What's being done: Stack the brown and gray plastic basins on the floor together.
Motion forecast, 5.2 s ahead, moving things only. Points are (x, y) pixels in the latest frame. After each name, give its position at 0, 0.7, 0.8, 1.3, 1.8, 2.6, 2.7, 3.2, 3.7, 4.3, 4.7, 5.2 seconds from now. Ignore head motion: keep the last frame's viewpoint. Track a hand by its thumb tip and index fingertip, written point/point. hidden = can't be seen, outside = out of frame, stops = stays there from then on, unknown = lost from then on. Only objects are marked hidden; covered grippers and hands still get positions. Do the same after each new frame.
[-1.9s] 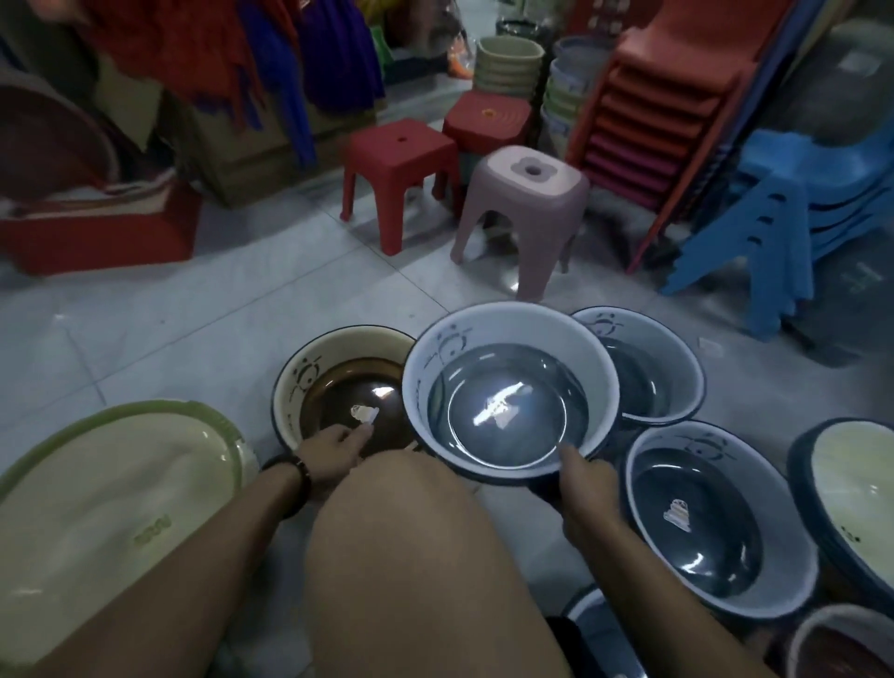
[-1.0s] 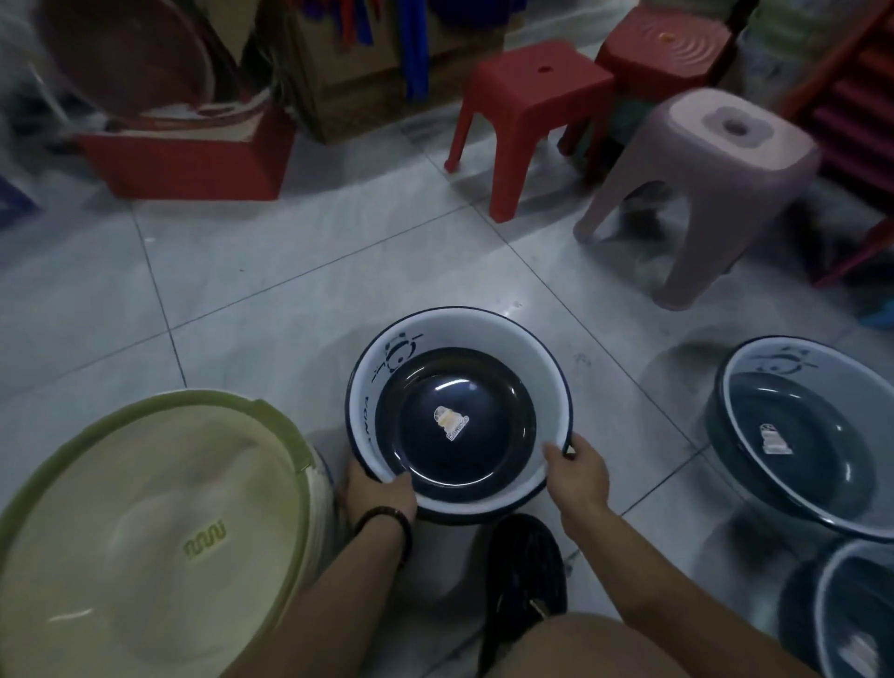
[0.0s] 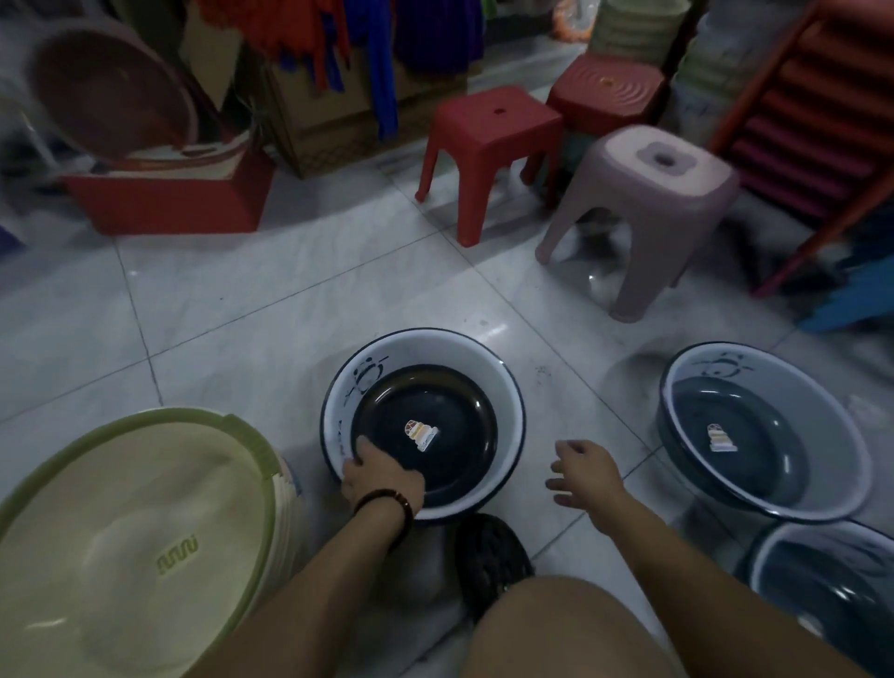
gray panda basin: (422, 424) (394, 421) (394, 421) (394, 421) hidden hidden hidden hidden hidden hidden hidden hidden
gray panda basin: (761, 431) (743, 430) (742, 430) (606, 378) (427, 412) (420, 419) (419, 419) (434, 426) (500, 430) (681, 512) stops
gray panda basin: (827, 594) (827, 594) (827, 594) (827, 594) (827, 594) (827, 594) (827, 594) (827, 594) (827, 594) (827, 594) (828, 639) (856, 648)
left hand: (413, 478)/(363, 439) (672, 473)/(644, 444) (663, 477)/(629, 445) (528, 398)/(494, 394) (329, 452)/(305, 422) (337, 441)/(322, 416) (334, 437)/(321, 414) (348, 447)/(329, 430) (412, 449)/(387, 425) (761, 576)/(738, 554) (702, 556)/(689, 556) (671, 523)/(647, 538)
right hand: (560, 442)/(562, 449) (750, 480)/(732, 486) (767, 473)/(740, 477) (708, 465)/(688, 462) (536, 436)/(547, 408) (499, 463)/(517, 452) (496, 466)/(515, 456) (529, 455)/(542, 448) (590, 462)/(607, 460) outside outside outside

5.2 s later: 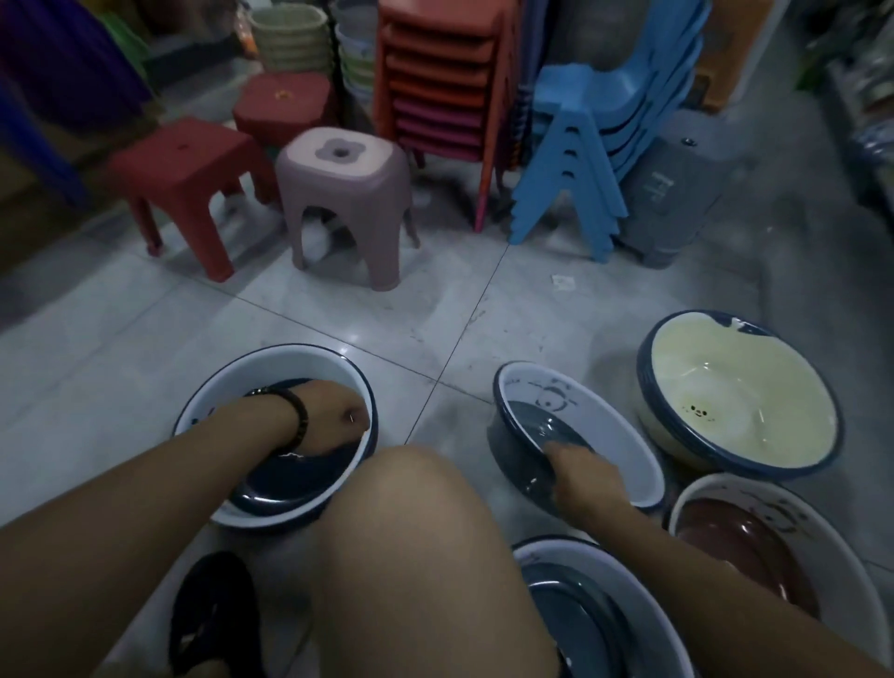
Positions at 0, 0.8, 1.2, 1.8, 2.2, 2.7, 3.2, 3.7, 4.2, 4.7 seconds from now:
gray panda basin: (573, 438) (269, 348) (264, 415) (270, 427) (275, 425) (275, 425) (275, 425) (275, 425) (275, 425) hidden
gray panda basin: (594, 615) (594, 615) (594, 615) (594, 615) (594, 615) outside (558, 670) (524, 434) (242, 368) (257, 417)
left hand: (361, 424)/(350, 442) (166, 416)/(168, 409) (189, 475)/(172, 477) (216, 495)/(198, 500) (251, 392)/(250, 408) (517, 520)/(498, 517) (463, 530)/(452, 535) (366, 403)/(330, 399) (141, 424)/(133, 432) (187, 475)/(162, 482)
right hand: (557, 481)/(549, 460) (368, 348)/(387, 331) (351, 387)/(350, 373) (357, 395)/(358, 381) (448, 449)/(458, 441) (660, 669)/(685, 663) outside (621, 397)/(622, 418) (335, 297)/(349, 287) (347, 386)/(351, 376)

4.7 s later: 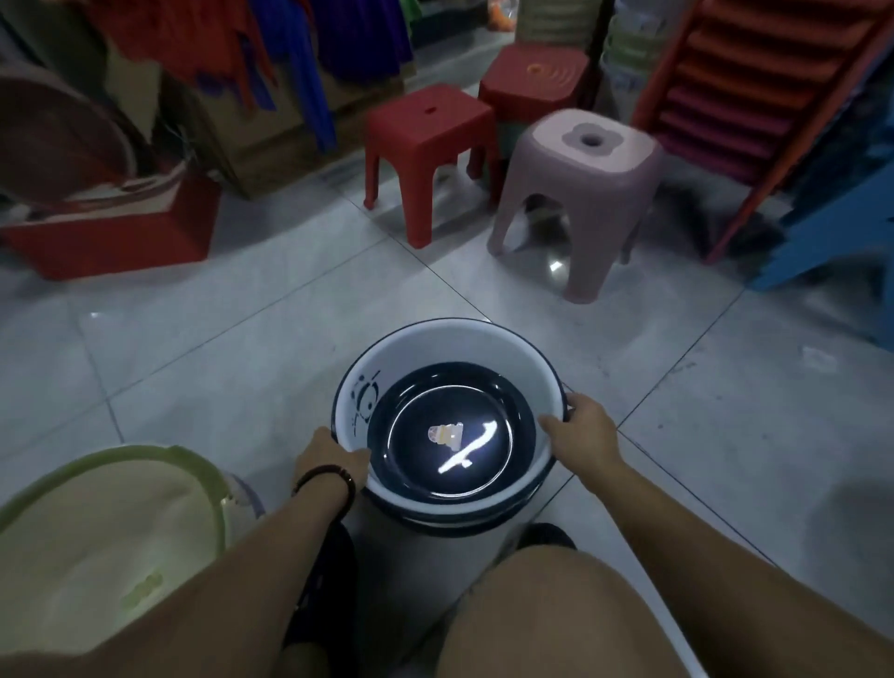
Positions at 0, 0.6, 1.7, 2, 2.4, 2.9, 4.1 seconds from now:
gray panda basin: (450, 419) (451, 423) (632, 542) stops
brown panda basin: outside outside outside outside outside hidden (495, 363)
left hand: (367, 448)/(344, 445) (373, 458)/(354, 457) outside outside outside outside (405, 427)/(400, 407)
right hand: (546, 417)/(551, 406) (542, 440)/(552, 428) outside outside outside outside (595, 431)/(614, 399)

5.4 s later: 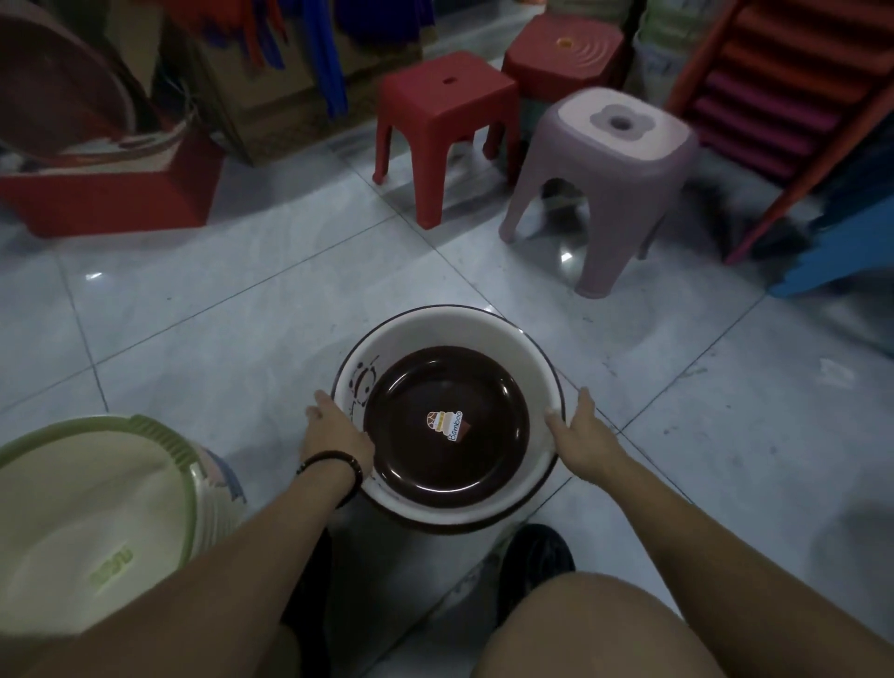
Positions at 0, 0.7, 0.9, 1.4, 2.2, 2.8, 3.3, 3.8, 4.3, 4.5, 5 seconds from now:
brown panda basin: (447, 417) (522, 432) (522, 432) (522, 432) (522, 432) (522, 432) hidden hidden hidden hidden hidden
brown panda basin: outside outside outside outside outside (511, 308) (435, 396) (443, 410) (485, 421) stops
left hand: (366, 436)/(333, 407) outside outside outside outside/(802, 466) (388, 393)/(385, 385) (333, 435)/(317, 420) (350, 430)/(337, 410) (579, 427)/(589, 420) outside outside
right hand: (547, 407)/(589, 387) outside outside outside outside (687, 426)/(732, 386) (552, 408)/(556, 385) (541, 431)/(548, 416) (744, 537)/(736, 543) outside outside

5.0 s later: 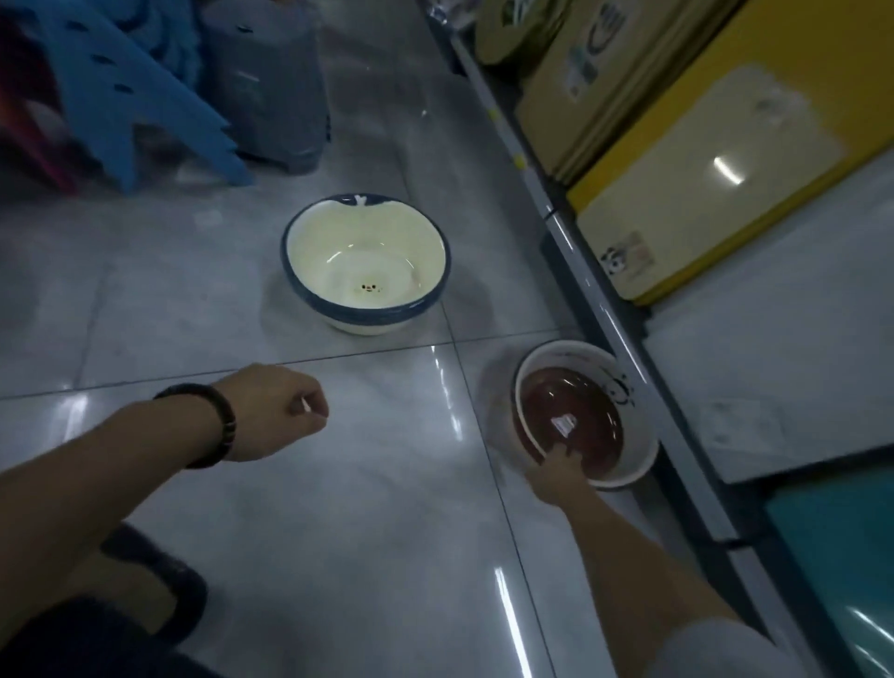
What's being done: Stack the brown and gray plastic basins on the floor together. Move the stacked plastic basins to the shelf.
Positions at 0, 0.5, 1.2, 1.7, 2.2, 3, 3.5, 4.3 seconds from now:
brown panda basin: (584, 414) (568, 424) (347, 442) (297, 423) outside outside outside hidden
left hand: (325, 414)/(324, 418) (269, 446)/(268, 452) (202, 488)/(201, 490) (93, 505)/(91, 514) outside outside outside unknown
right hand: (531, 473)/(543, 461) (472, 468)/(509, 444) (331, 558)/(346, 525) (307, 477)/(321, 479) outside outside outside unknown

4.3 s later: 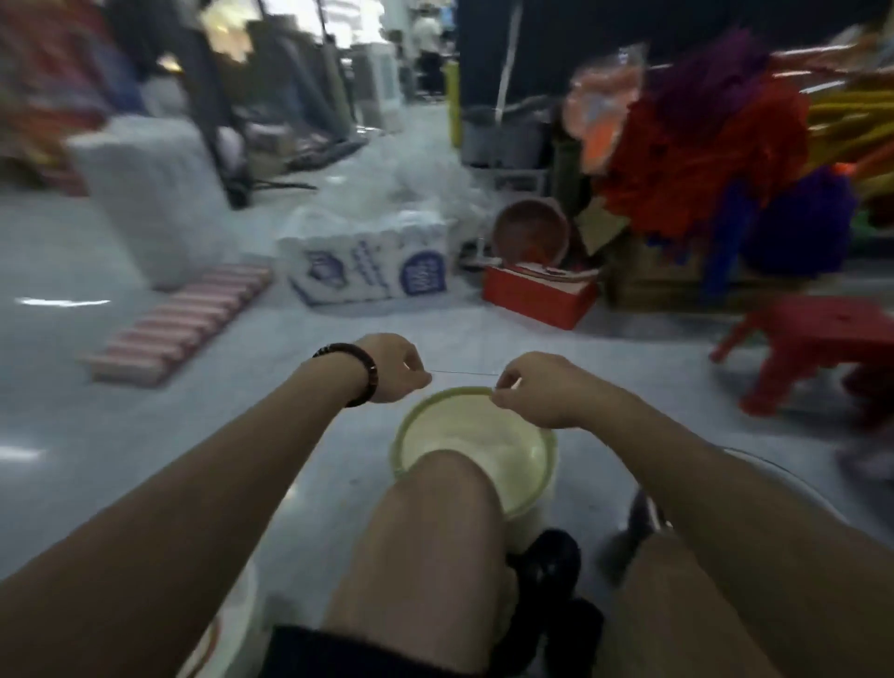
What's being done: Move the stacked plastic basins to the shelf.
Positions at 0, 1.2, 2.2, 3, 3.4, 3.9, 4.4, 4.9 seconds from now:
white basin with red handles: (223, 629) (160, 628) (239, 442) (800, 445) outside outside hidden hidden
left hand: (435, 371)/(418, 374) outside (130, 469)/(157, 483) (669, 317)/(672, 350) outside outside unknown
right hand: (488, 392)/(499, 395) (218, 545)/(246, 543) (347, 382)/(354, 398) outside outside unknown

